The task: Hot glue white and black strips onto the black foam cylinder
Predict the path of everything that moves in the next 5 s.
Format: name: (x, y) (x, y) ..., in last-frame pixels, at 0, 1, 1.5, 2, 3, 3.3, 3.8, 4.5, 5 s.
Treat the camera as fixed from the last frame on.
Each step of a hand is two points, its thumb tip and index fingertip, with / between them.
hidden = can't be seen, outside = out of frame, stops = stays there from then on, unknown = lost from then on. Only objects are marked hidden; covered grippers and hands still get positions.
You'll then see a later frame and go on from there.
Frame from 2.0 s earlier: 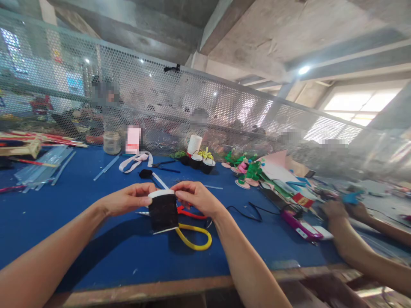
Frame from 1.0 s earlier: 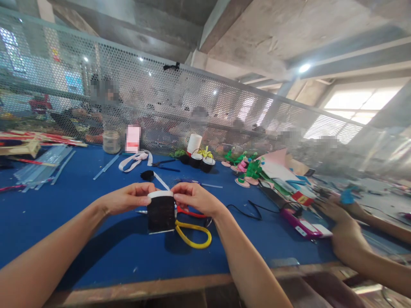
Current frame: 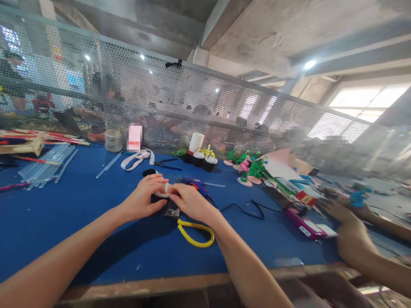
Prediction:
black foam cylinder with white rim: (163, 198) (159, 199) (147, 180) (164, 220) (160, 191) (159, 186) (164, 193) stops
blue hot glue gun: (195, 185) (195, 185) (195, 185) (195, 185) (193, 182) (194, 164) (190, 174) (198, 173) (181, 187)
left hand: (164, 202)/(166, 197) (162, 192)/(159, 193) (148, 174)/(145, 176) (166, 205)/(160, 206) (157, 187)/(156, 185) (155, 186)/(154, 187) (160, 189)/(158, 191) stops
right hand: (171, 195)/(168, 199) (172, 195)/(165, 188) (179, 190)/(177, 195) (163, 150)/(159, 152) (198, 189)/(197, 187) (194, 178)/(195, 176) (189, 184)/(189, 183) (194, 180)/(196, 184) (178, 195)/(182, 203)

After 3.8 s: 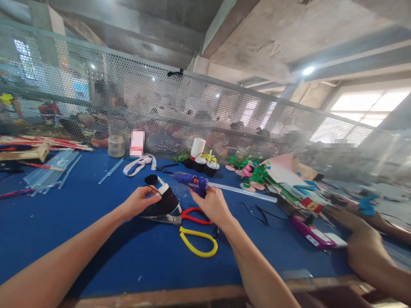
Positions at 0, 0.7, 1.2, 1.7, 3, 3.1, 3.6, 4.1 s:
blue hot glue gun: (193, 181) (201, 180) (184, 195) (184, 195) (186, 193) (185, 193) (185, 194) (188, 190)
right hand: (192, 190)/(192, 189) (197, 186)/(199, 191) (181, 202)/(185, 211) (181, 203)/(185, 212) (181, 202)/(182, 206) (181, 202)/(182, 206) (182, 201)/(182, 204) (183, 200)/(185, 205)

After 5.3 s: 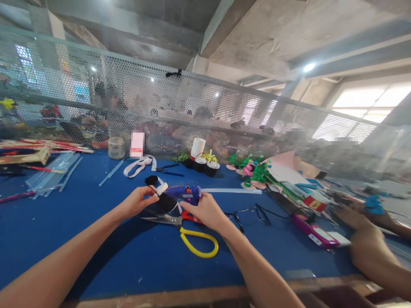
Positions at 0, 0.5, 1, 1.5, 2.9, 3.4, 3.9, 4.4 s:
blue hot glue gun: (186, 193) (188, 192) (183, 198) (190, 189) (191, 189) (190, 190) (197, 182) (197, 185)
right hand: (182, 202)/(184, 207) (185, 200)/(187, 206) (180, 205)/(182, 210) (186, 197)/(190, 205) (186, 199)/(192, 208) (186, 200)/(192, 209) (190, 190)/(192, 193) (194, 187)/(197, 197)

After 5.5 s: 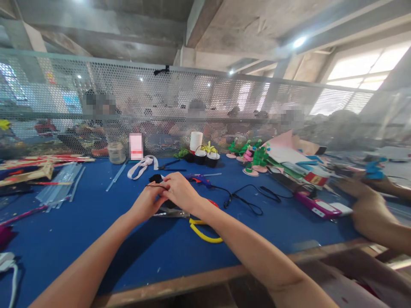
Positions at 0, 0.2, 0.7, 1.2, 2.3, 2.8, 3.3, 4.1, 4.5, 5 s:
black foam cylinder with white rim: (167, 202) (169, 203) (176, 197) (177, 203) (176, 203) (173, 207) (171, 208) (175, 201) stops
left hand: (166, 196)/(168, 199) (168, 196)/(169, 200) (170, 193)/(168, 195) (171, 196)/(168, 198) (167, 195)/(168, 194) (174, 201)/(173, 193) (174, 201)/(173, 195) (174, 200)/(174, 203) stops
right hand: (160, 192)/(162, 192) (163, 192)/(164, 194) (185, 177)/(186, 181) (185, 181)/(185, 185) (183, 185)/(185, 188) (180, 192)/(181, 193) (178, 194)/(181, 197) (183, 186)/(185, 186) (182, 162)/(182, 161) (149, 164)/(144, 163)

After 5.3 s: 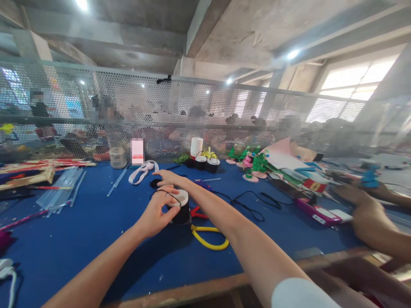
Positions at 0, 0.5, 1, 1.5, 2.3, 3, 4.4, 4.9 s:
black foam cylinder with white rim: (180, 208) (187, 221) (176, 211) (175, 214) (170, 201) stops
blue hot glue gun: (202, 184) (196, 184) (192, 183) (198, 183) (194, 183) (190, 191) (188, 193) (187, 195)
small bundle of black yarn: (155, 183) (162, 178) (177, 170) stops
left hand: (177, 207)/(177, 209) (182, 210)/(177, 216) (176, 202)/(171, 208) (175, 203)/(168, 209) (166, 197)/(161, 203) stops
right hand: (159, 184)/(152, 178) (162, 182)/(157, 178) (193, 179)/(193, 180) (206, 188)/(205, 185) (192, 195)/(189, 196) (189, 198)/(189, 201) stops

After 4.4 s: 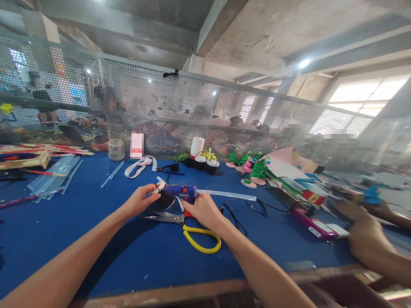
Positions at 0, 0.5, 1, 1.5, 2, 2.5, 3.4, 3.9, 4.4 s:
blue hot glue gun: (183, 192) (181, 194) (189, 187) (188, 188) (185, 192) (188, 186) (183, 192) (182, 193) (193, 181)
left hand: (162, 194)/(158, 198) (162, 194)/(157, 198) (161, 198)/(162, 198) (162, 198)/(162, 198) (163, 196)/(164, 195) (160, 198)/(165, 193) (163, 196)/(165, 193) (163, 195)/(164, 194) (161, 196)/(160, 198)
right hand: (183, 199)/(182, 202) (183, 199)/(183, 202) (187, 195)/(190, 203) (187, 196)/(192, 204) (185, 200)/(191, 206) (187, 193)/(191, 202) (184, 200)/(186, 206) (182, 201)/(185, 208) (190, 191)/(194, 196)

